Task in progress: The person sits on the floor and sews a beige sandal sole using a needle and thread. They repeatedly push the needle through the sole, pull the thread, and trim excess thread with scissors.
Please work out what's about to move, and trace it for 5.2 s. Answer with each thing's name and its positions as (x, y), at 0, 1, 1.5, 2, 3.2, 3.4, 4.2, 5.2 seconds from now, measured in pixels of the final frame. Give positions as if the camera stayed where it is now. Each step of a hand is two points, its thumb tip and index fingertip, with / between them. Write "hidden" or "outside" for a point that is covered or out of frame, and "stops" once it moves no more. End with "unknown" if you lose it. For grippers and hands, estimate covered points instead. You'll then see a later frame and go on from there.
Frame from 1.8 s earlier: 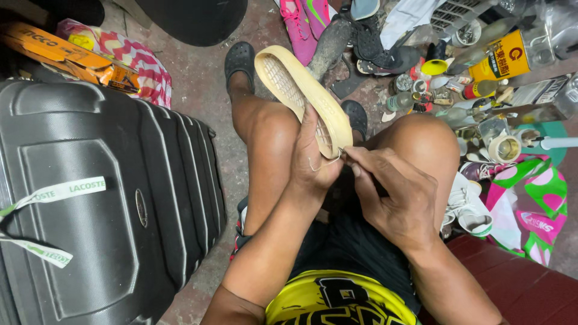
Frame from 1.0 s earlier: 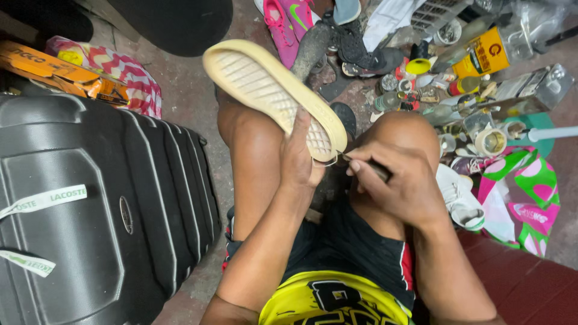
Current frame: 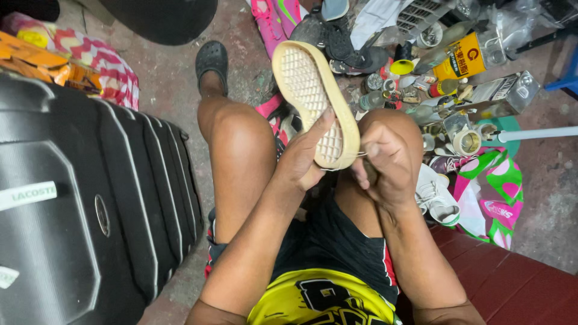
beige rubber shoe sole: (316, 101) (282, 136) (301, 152) (299, 148) stops
large metal scissors: hidden (370, 159) (367, 164) hidden hidden hidden (354, 253) (316, 246)
left hand: (326, 111)/(340, 109) (294, 153)/(301, 156) (325, 191)/(315, 188) (299, 188)/(292, 187) (289, 225)/(286, 223) (288, 220)/(289, 214) (268, 215)/(268, 212) (261, 233)/(264, 225)
right hand: (378, 147)/(371, 153) (388, 163)/(386, 159) (367, 155)/(370, 158) (351, 152)/(360, 158) (346, 157)/(350, 165) (372, 144)/(371, 155) (401, 273)/(392, 285) (343, 270)/(348, 277)

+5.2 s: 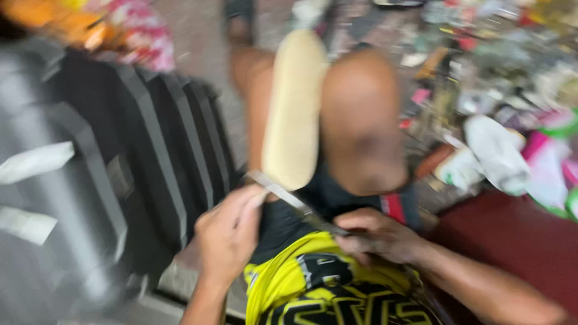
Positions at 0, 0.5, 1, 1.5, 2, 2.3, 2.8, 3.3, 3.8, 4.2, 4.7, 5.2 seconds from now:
beige rubber shoe sole: (294, 110) (294, 110) (281, 115) (282, 66) (275, 10) (274, 31) outside outside outside outside outside outside
wooden-handled sewing awl: hidden hidden hidden hidden hidden hidden (504, 90) outside outside outside outside outside
large metal scissors: (314, 218) (466, 177) (417, 133) (418, 107) hidden hidden hidden hidden hidden hidden hidden hidden
left hand: (249, 204)/(252, 195) (224, 178)/(223, 174) (265, 161)/(265, 152) (252, 116)/(251, 83) (304, 84)/(267, 48) (288, 97)/(264, 59) (376, 92)/(360, 67) outside outside outside outside outside
right hand: (342, 246)/(353, 253) (492, 227)/(450, 209) (405, 133)/(403, 142) (406, 112)/(410, 105) (418, 117)/(437, 102) (423, 114)/(438, 107) (535, 63)/(521, 79) outside outside outside outside outside

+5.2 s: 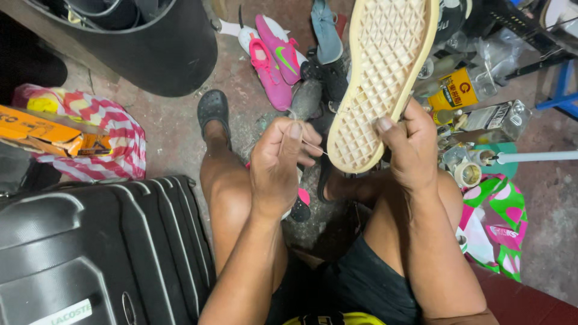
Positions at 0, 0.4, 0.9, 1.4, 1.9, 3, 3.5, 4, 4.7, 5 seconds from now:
beige rubber shoe sole: (384, 77) (366, 89) (345, 118) (296, 115) (262, 127) (268, 130) (274, 135) (292, 146) (318, 162) (290, 175)
wooden-handled sewing awl: (402, 126) (381, 141) (383, 150) (377, 170) (482, 164) (349, 202) (329, 191) (333, 185) (363, 186) (341, 210)
left hand: (295, 126)/(311, 135) (316, 138)/(323, 149) (300, 129)/(294, 108) (290, 116)/(309, 122) (233, 121)/(269, 116) (239, 125)/(281, 118) (236, 130)/(291, 124) (258, 134)/(303, 124) (283, 161)/(306, 134) (245, 144)/(288, 152)
right hand: (385, 124)/(376, 99) (360, 139)/(359, 105) (356, 152)/(359, 139) (375, 151)/(373, 152) (481, 121)/(493, 115) (329, 195)/(328, 180) (309, 181)/(306, 168) (300, 183)/(315, 158) (327, 180)/(351, 160) (317, 208)/(328, 180)

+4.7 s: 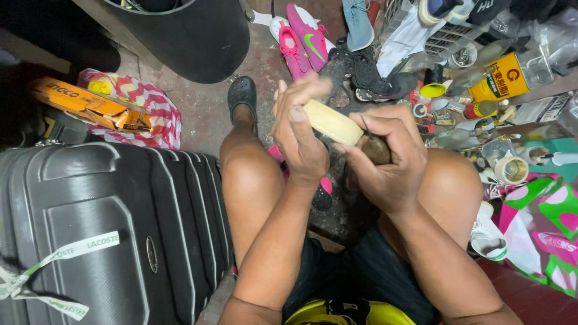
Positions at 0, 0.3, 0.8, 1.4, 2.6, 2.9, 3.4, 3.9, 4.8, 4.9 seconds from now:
beige rubber shoe sole: (327, 120) (300, 135) (291, 144) (294, 147) (228, 139) (307, 169) (323, 170) (275, 147) (274, 90) (271, 90)
wooden-handled sewing awl: (373, 148) (347, 168) (356, 186) (359, 195) (352, 204) (361, 197) (367, 181) (361, 186) (358, 172) (360, 170)
left hand: (289, 111)/(317, 94) (258, 100)/(301, 114) (278, 112)/(299, 130) (286, 129)/(301, 105) (298, 150)/(303, 121) (308, 158)/(328, 134) (319, 141)/(345, 122) (306, 138)/(318, 107) (291, 104)/(298, 87) (278, 99)/(294, 85)
right hand: (337, 143)/(361, 120) (323, 166)/(335, 137) (338, 176)/(324, 162) (340, 187)/(326, 169) (339, 204)/(328, 183) (344, 201)/(344, 199) (348, 183)/(347, 181) (320, 194)/(359, 184) (322, 167)/(352, 170) (327, 166)/(348, 168)

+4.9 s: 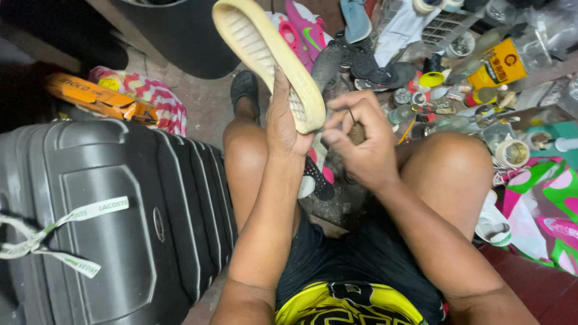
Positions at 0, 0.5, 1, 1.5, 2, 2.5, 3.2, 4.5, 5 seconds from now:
beige rubber shoe sole: (271, 63) (269, 67) (273, 67) (265, 63) (259, 53) (314, 74) (337, 78) (316, 71) (313, 47)
wooden-handled sewing awl: (357, 132) (369, 138) (375, 143) (357, 156) (363, 154) (365, 142) (379, 139) (532, 135) (479, 179)
left hand: (278, 70)/(293, 60) (245, 85)/(291, 49) (268, 86)/(289, 46) (285, 91)/(280, 60) (305, 89)/(279, 65) (299, 79)/(329, 64) (321, 82)/(354, 77) (306, 96)/(329, 60) (303, 74)/(340, 50)
right hand: (325, 130)/(345, 131) (354, 145)/(359, 128) (358, 136)/(357, 126) (344, 146)/(329, 129) (352, 149)/(341, 133) (342, 142)/(349, 143) (367, 128)/(366, 137) (563, 109)/(534, 122) (481, 173)/(488, 162)

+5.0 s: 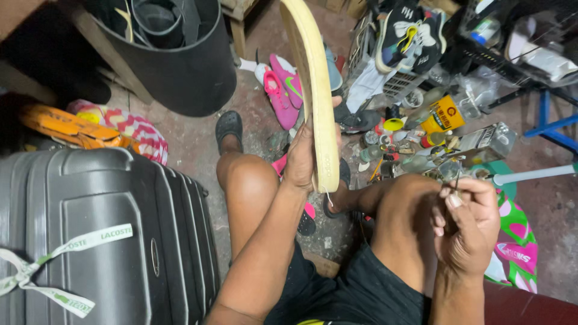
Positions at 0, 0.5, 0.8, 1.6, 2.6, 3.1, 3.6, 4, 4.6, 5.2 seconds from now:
beige rubber shoe sole: (316, 95) (343, 84) (346, 93) (303, 90) (302, 112) (319, 112) (316, 108) (317, 107) (335, 117) (367, 127)
wooden-handled sewing awl: (453, 203) (492, 176) (423, 169) (434, 172) (456, 157) (380, 191) (373, 193) stops
left hand: (309, 116)/(336, 98) (360, 129)/(349, 109) (349, 124)/(344, 114) (293, 103)/(321, 85) (302, 114)/(311, 115) (324, 115)/(322, 100) (326, 117)/(314, 98) (342, 123)/(316, 105) (344, 125)/(340, 119) (362, 131)/(371, 134)
right hand: (454, 198)/(458, 189) (496, 158)/(494, 148) (410, 155)/(398, 153) (429, 158)/(416, 156) (458, 146)/(460, 133) (361, 182)/(355, 165) (357, 182)/(349, 165) (361, 188)/(357, 177) (357, 184)/(358, 186) (371, 188)/(369, 198)

